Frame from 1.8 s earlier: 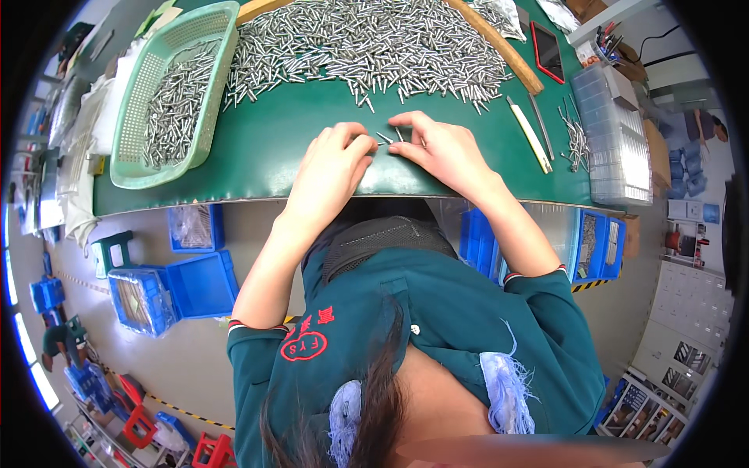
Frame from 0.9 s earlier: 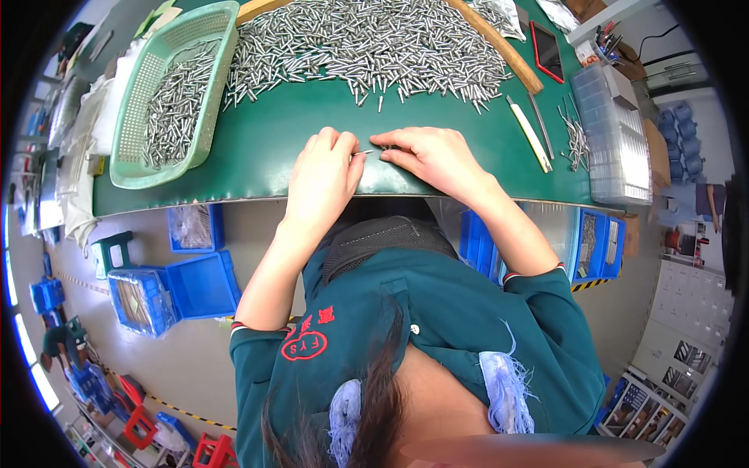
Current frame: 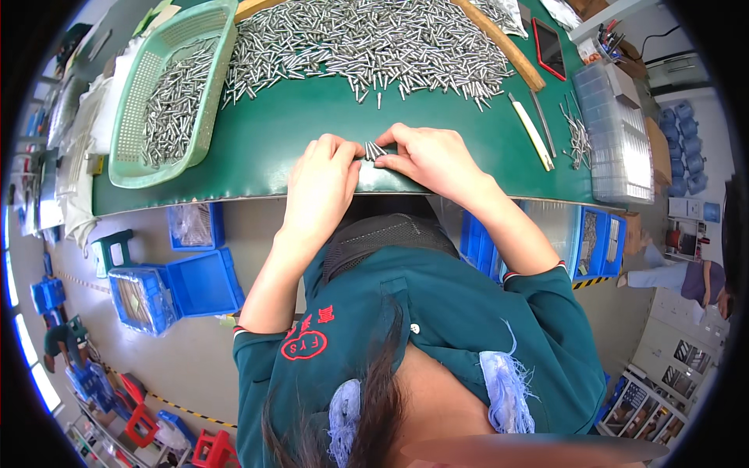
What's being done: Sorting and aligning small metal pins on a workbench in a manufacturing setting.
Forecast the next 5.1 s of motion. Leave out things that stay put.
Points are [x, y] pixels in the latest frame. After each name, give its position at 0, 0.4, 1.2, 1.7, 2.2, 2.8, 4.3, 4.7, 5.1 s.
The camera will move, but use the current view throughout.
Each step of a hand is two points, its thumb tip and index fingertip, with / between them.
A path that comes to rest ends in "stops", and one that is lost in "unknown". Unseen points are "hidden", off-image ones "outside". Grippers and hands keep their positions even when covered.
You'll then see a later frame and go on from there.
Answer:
small bunch of metal pins: [373, 150] [373, 148] [389, 195] [379, 199] [378, 194] [389, 203] [487, 148] hidden hidden
left hand: [353, 166]/[355, 154] [351, 176]/[353, 165] [396, 198]/[413, 208] [390, 202]/[401, 201] [389, 197]/[398, 203] [396, 214]/[405, 206] [394, 135]/[404, 119] [395, 130]/[390, 105] [449, 232]/[463, 218]
right hand: [379, 164]/[385, 138] [363, 167]/[371, 134] [385, 223]/[380, 187] [395, 211]/[390, 189] [396, 181]/[395, 181] [374, 189]/[392, 190] [496, 106]/[496, 114] [516, 109]/[523, 122] [523, 108]/[524, 111]

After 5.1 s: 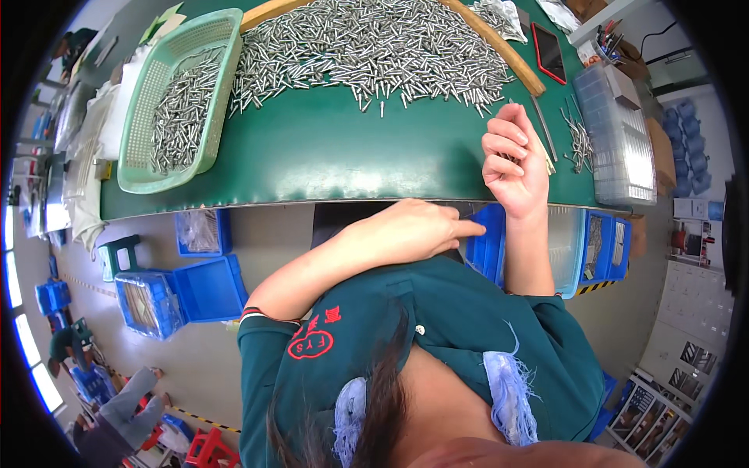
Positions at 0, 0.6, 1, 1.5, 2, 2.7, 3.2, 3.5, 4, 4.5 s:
small bunch of metal pins: hidden hidden hidden hidden hidden hidden [417, 99] [208, 63] hidden hidden
small bunch of metal pins: hidden hidden [367, 110] [370, 117] [373, 121] [374, 148] [380, 172] [395, 160] [380, 164] [367, 170]
left hand: [452, 236]/[465, 222] [368, 118]/[367, 88] [363, 127]/[358, 104] [358, 132]/[355, 121] [355, 129]/[359, 118] [363, 161]/[363, 150] [384, 199]/[387, 171] [387, 197]/[387, 172] [376, 196]/[378, 170] [346, 176]/[349, 159]
right hand: [522, 112]/[523, 114] [409, 112]/[396, 108] [394, 125]/[403, 117] [383, 126]/[386, 109] [380, 132]/[375, 108] [384, 158]/[391, 146] [401, 65]/[391, 75] [203, 23]/[197, 40] [400, 145]/[387, 133] [385, 187]/[380, 159]

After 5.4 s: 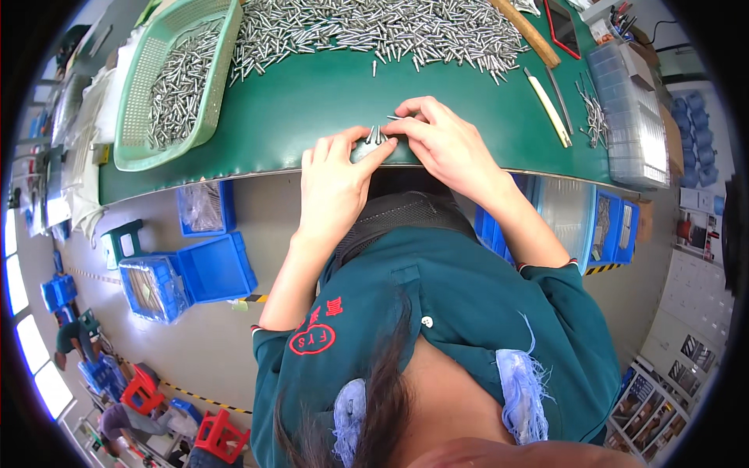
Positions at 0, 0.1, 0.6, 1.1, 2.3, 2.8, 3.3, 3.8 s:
small bunch of metal pins: [377, 135] [380, 134] [378, 131] [381, 102] stops
left hand: [362, 164]/[388, 142] [362, 164]/[391, 142] [369, 157]/[396, 137] [325, 229]/[322, 223] [381, 244]/[384, 244] [417, 253]/[422, 242] [380, 261]/[385, 250] [368, 251]/[373, 241]
right hand: [413, 138]/[394, 127] [418, 134]/[397, 121] [413, 133]/[389, 121] [455, 209]/[447, 200] [465, 225]/[461, 213] [505, 254]/[483, 264] [471, 237]/[471, 236] [486, 265]/[485, 267]

